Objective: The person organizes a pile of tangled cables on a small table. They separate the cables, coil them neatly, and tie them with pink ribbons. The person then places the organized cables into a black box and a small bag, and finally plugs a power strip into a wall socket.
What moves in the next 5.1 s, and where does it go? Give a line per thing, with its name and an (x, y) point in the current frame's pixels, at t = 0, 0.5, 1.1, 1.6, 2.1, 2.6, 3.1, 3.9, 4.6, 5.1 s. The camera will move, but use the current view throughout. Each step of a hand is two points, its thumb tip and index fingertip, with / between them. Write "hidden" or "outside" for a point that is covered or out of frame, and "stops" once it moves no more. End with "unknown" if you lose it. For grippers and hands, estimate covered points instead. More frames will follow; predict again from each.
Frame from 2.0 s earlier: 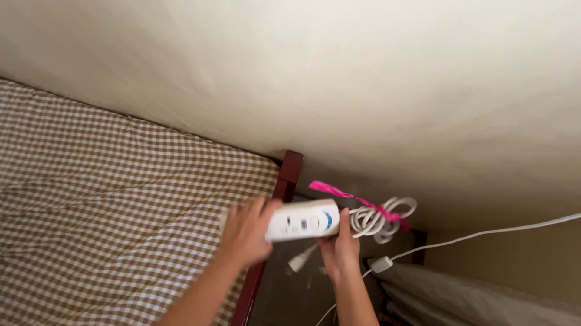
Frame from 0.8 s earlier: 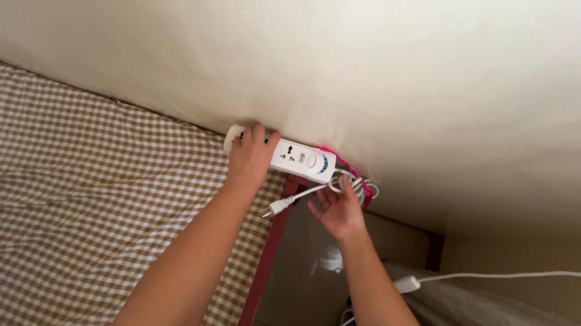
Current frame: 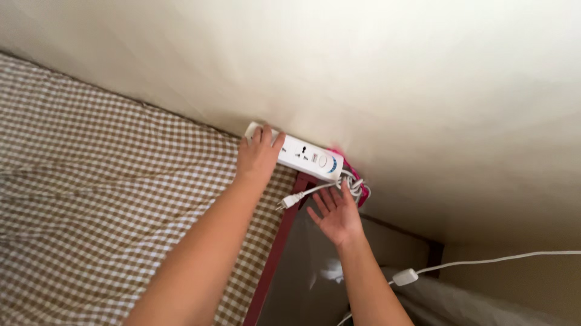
white power strip with ribbon-tied cord: (294, 152) (301, 152) (297, 157) (321, 254) (311, 285) (304, 281) outside hidden hidden hidden
left hand: (269, 152)/(280, 130) (276, 154)/(277, 130) (276, 170)/(284, 138) (304, 223)/(317, 184) (293, 215)/(314, 181) (294, 217)/(312, 181) (210, 293)/(214, 234) unknown
right hand: (346, 182)/(330, 187) (331, 174)/(328, 181) (347, 169)/(334, 173) (366, 224)/(352, 227) (318, 239)/(314, 241) (312, 241)/(325, 227) (357, 309)/(390, 274) unknown

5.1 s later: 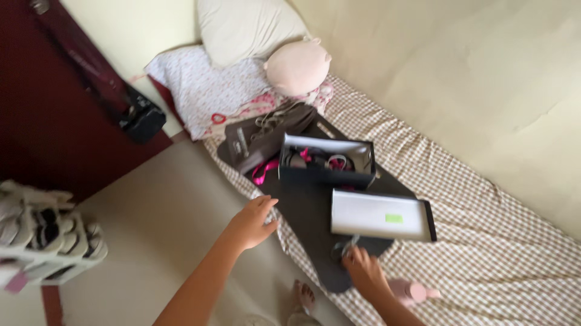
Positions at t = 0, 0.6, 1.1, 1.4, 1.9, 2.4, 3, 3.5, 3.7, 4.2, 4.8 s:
black box lid with gold logo: (382, 216) (375, 212) (365, 193) (407, 205) (427, 220) (415, 161) (375, 103) (368, 100) (355, 119) (335, 161) (329, 156)
black box of coiled cables: (327, 162) (327, 162) (324, 155) (320, 145) (315, 145) (314, 101) stops
left hand: (274, 225)/(272, 202) (268, 149)/(272, 147) (272, 174)/(269, 166) (288, 162)/(277, 150) (290, 159)/(294, 145) (344, 119)/(344, 118) (336, 94)/(338, 99) (328, 93)/(331, 97) (315, 112)/(317, 112) (302, 158)/(303, 151) (283, 147)/(270, 110)
right hand: (354, 267)/(349, 258) (349, 241)/(346, 230) (345, 233)/(347, 217) (388, 234)/(399, 227) (445, 244)/(448, 245) (443, 215)/(436, 208) (429, 156)/(431, 158) (417, 164)/(420, 165) (401, 190)/(405, 196) (372, 225)/(381, 232) (375, 229)/(396, 231)

